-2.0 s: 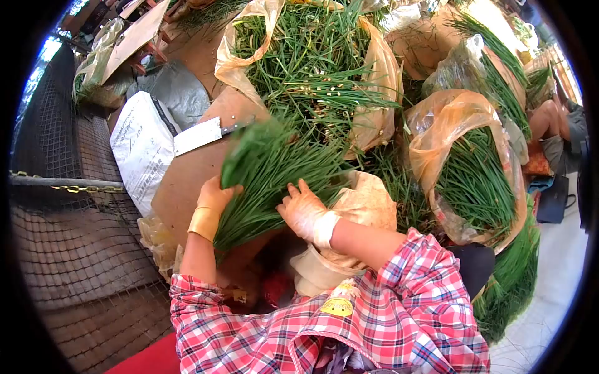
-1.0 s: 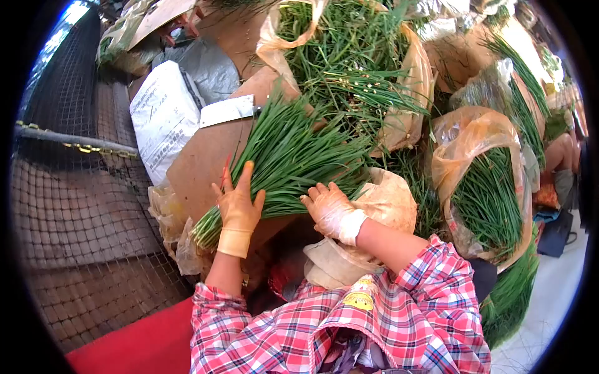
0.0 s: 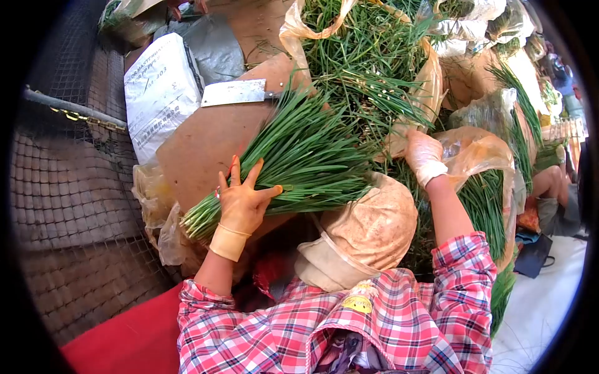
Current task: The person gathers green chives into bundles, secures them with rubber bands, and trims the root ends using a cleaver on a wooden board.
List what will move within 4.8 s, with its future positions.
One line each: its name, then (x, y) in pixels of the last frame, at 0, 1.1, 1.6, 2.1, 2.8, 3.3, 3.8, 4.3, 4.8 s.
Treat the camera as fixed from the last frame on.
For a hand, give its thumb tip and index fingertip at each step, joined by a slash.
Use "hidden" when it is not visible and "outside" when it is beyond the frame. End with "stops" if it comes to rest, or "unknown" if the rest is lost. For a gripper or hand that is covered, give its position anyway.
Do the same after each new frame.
banded bundle of green chives: (281, 166) (278, 168) (271, 167) (274, 169) (269, 169) (267, 165) (288, 171) (161, 173) (213, 195)
left hand: (270, 197)/(279, 191) (269, 199)/(277, 193) (268, 197)/(277, 191) (268, 198)/(276, 191) (267, 192)/(270, 173) (263, 189)/(269, 173) (285, 209)/(262, 154) (142, 193)/(153, 175) (199, 213)/(207, 199)
right hand: (399, 146)/(401, 145) (328, 168)/(334, 168) (290, 170)/(297, 168) (306, 176)/(319, 172) (298, 181)/(304, 168) (276, 199)/(282, 196) (452, 186)/(450, 176) (431, 205)/(431, 192) (284, 100)/(279, 83)

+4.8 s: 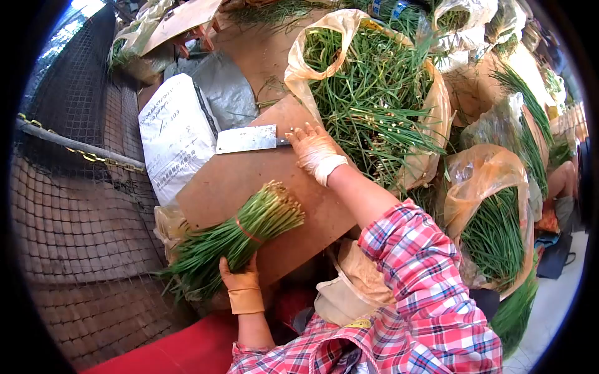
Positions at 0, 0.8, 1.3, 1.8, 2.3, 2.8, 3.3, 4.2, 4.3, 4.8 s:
banded bundle of green chives: (234, 239) (252, 210) (239, 220) (238, 220) (249, 220) (247, 232) (241, 234) (238, 243) (238, 244) (232, 244)
steel cleaver with dark handle: (255, 139) (338, 170) (314, 192) (293, 168) (349, 132) (319, 122) (262, 155) stops
left hand: (221, 257)/(229, 243) (305, 205)/(286, 151) (305, 200)/(291, 169) (298, 198)/(286, 173) (298, 212)/(278, 160) (277, 241)/(248, 204) (277, 235)/(245, 207) unknown
right hand: (296, 146)/(289, 130) (369, 222)/(371, 192) (349, 229)/(346, 214) (319, 196)/(318, 194) (360, 168)/(363, 166) (335, 147)/(331, 141) (268, 164)/(282, 158) (293, 191)/(295, 188) (306, 180)/(309, 177) (284, 220)/(282, 208)

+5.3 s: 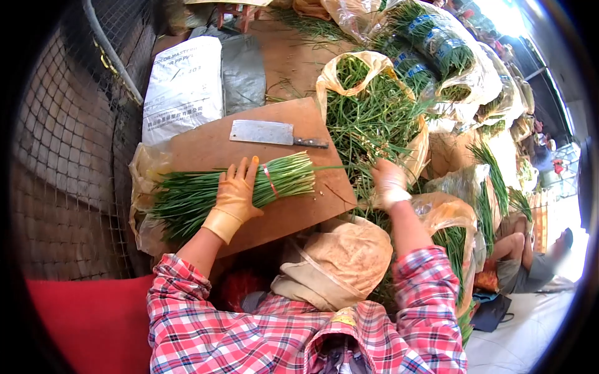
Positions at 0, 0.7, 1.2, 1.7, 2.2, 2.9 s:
banded bundle of green chives: (230, 190) (348, 249) (378, 271) (393, 291) (384, 297) (393, 293)
tan cloth rag: hidden outside outside outside (427, 257) (449, 268)
left hand: (260, 211)/(254, 157) (348, 257)/(354, 221) (377, 286)/(387, 249) (385, 306)/(406, 268) (379, 310)/(405, 277) (377, 306)/(410, 275)
right hand: (375, 169)/(378, 173) (430, 253)/(443, 235) outside outside (442, 262)/(441, 261) (463, 277)/(452, 271)

